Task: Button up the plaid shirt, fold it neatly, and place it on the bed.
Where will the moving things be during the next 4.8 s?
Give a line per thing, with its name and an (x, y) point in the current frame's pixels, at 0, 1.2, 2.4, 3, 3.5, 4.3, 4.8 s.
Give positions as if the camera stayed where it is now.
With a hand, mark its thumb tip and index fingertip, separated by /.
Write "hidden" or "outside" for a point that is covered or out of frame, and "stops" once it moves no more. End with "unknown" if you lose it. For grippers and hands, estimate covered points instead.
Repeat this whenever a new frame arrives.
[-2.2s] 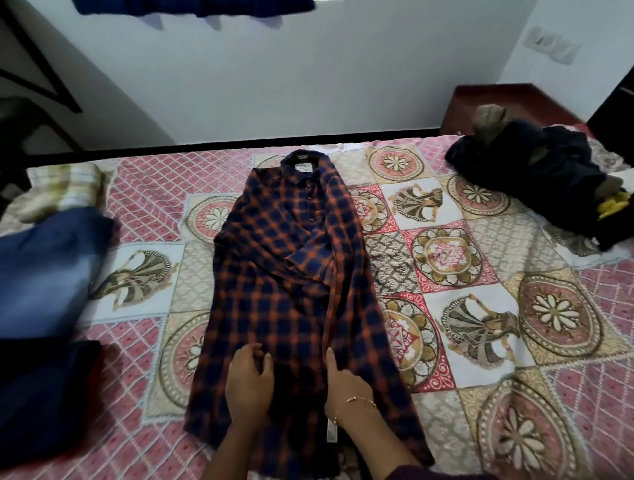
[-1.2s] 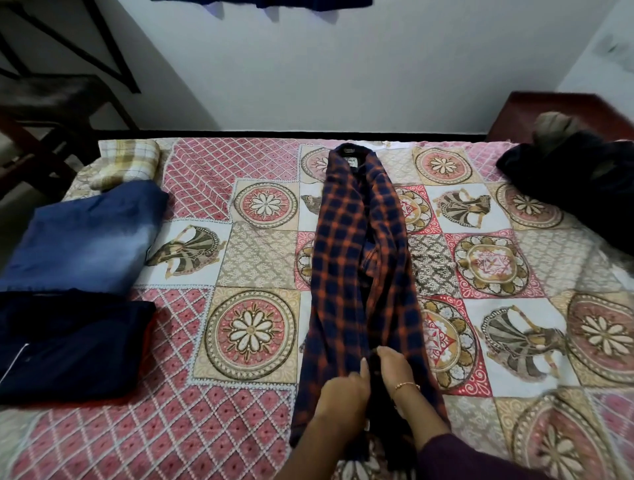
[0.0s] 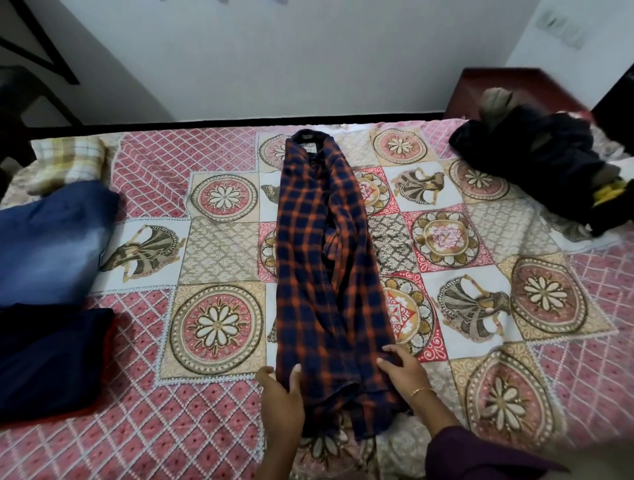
navy and orange plaid shirt: (327, 282) (323, 224) (319, 168) (319, 179) (318, 171) (314, 149) (310, 124)
left hand: (302, 367)/(280, 359) (292, 266)/(270, 269) (312, 164)/(303, 154) (320, 189)/(299, 180) (290, 209)/(291, 194) (289, 130)/(283, 142) (296, 128)/(288, 132)
right hand: (378, 361)/(379, 349) (356, 262)/(377, 254) (320, 178)/(321, 164) (320, 202)/(324, 183) (365, 206)/(353, 192) (344, 131)/(351, 143) (337, 138)/(333, 130)

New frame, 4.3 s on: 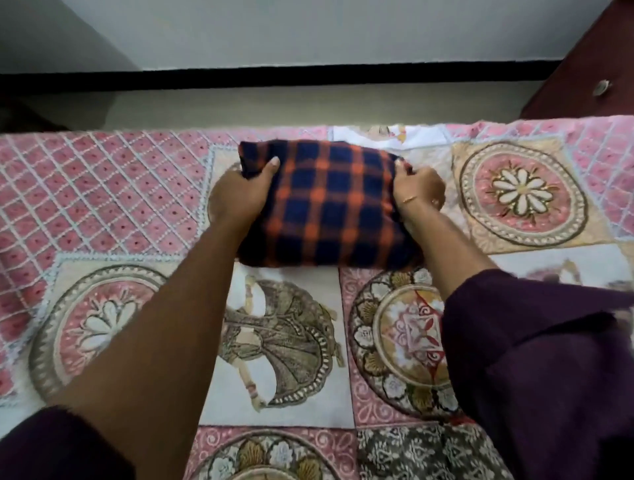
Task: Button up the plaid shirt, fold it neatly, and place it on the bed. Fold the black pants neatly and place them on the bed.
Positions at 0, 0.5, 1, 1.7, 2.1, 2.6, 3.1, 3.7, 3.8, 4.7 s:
navy and orange plaid shirt: (325, 205) (283, 306) outside hidden hidden outside outside outside hidden hidden
left hand: (273, 159)/(262, 176) (248, 269)/(242, 227) outside/(300, 440) (276, 410)/(198, 353) outside outside outside outside outside outside
right hand: (396, 157)/(405, 175) (385, 234)/(375, 208) (461, 371)/(396, 349) (369, 448)/(361, 440) outside outside outside outside outside outside

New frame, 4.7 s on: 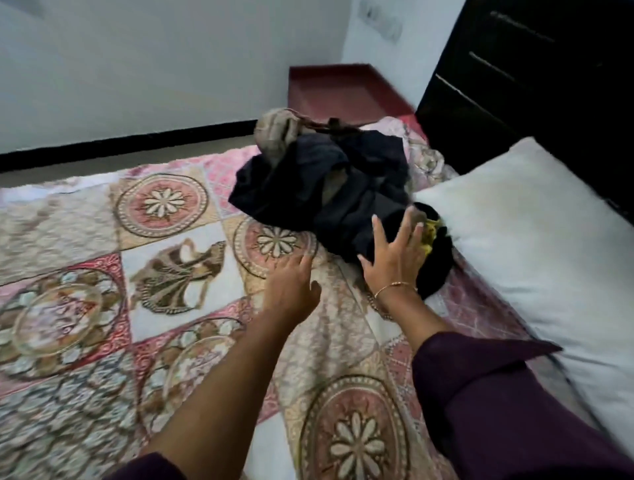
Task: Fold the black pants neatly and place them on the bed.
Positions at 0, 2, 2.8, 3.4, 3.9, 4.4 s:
black pants: (332, 188) outside outside outside outside outside

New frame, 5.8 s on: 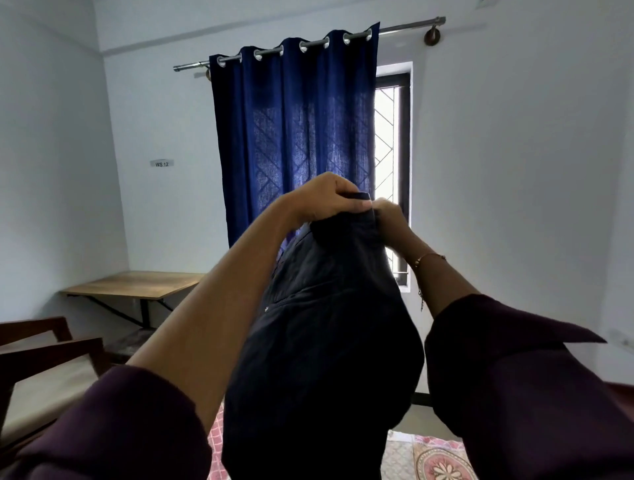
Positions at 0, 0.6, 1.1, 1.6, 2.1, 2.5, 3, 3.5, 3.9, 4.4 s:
black pants: (322, 376) (357, 363) (390, 380) (391, 387) (362, 394) (368, 406) (371, 423) (382, 424) (394, 317) (410, 297)
left hand: (370, 203)/(358, 214) (367, 163)/(350, 153) (331, 284)/(317, 257) (357, 249)/(354, 251) (331, 211)/(351, 220) (339, 242)/(337, 242) (358, 221)/(356, 244) (352, 230)/(354, 230) (370, 117)/(363, 116) (359, 30)/(346, 23)
right hand: (364, 208)/(365, 220) (368, 220)/(364, 199) (412, 240)/(397, 214) (443, 241)/(445, 225) (341, 249)/(344, 242) (392, 229)/(386, 238) (354, 247)/(348, 248) (362, 251)/(356, 241) (387, 267)/(412, 256) (441, 270)/(437, 277)

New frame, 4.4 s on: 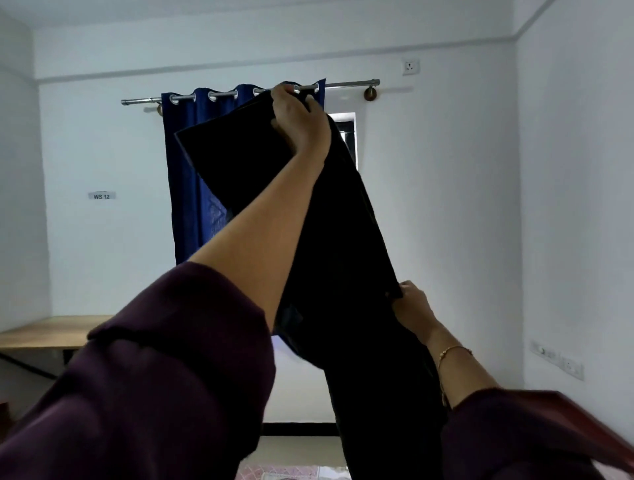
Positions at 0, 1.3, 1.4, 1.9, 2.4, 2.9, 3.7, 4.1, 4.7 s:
black pants: (357, 327) (433, 382) (436, 426) outside outside outside outside outside outside
left hand: (303, 101)/(292, 94) (291, 328)/(296, 323) (293, 393)/(299, 390) outside outside outside outside outside outside
right hand: (383, 300)/(380, 306) (498, 394)/(494, 384) (494, 466)/(490, 454) outside outside outside outside outside outside

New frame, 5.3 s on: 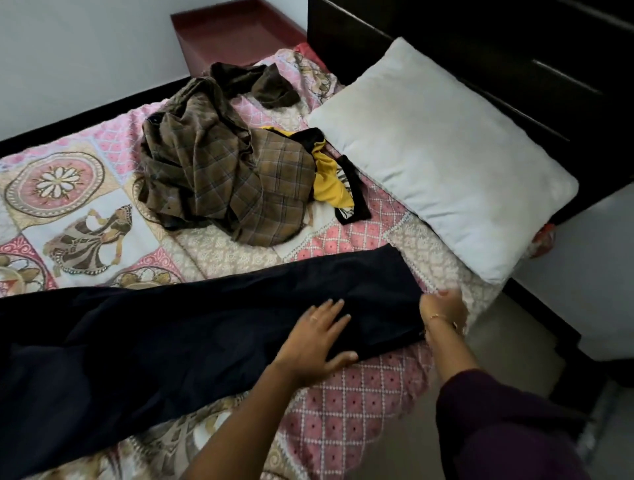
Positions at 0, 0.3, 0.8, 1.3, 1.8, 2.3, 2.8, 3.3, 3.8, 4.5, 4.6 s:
black pants: (149, 351) (151, 348) (198, 322) (164, 345) (174, 347) (151, 349) (175, 347) (149, 341) (112, 349) (116, 359) (136, 350)
left hand: (360, 349)/(347, 318) (311, 286)/(295, 273) (354, 232)/(336, 233) (287, 264)/(283, 265) (56, 320)/(75, 302) (13, 284)/(22, 270) (52, 273)/(35, 265) outside outside outside outside
right hand: (432, 301)/(437, 294) (387, 247)/(396, 267) (409, 227)/(418, 229) (345, 265)/(361, 249) (270, 272)/(276, 256) (309, 261)/(314, 260) (280, 254)/(285, 248) (47, 315)/(63, 307) (10, 299)/(23, 286) (41, 294)/(63, 282) (64, 285)/(74, 275)

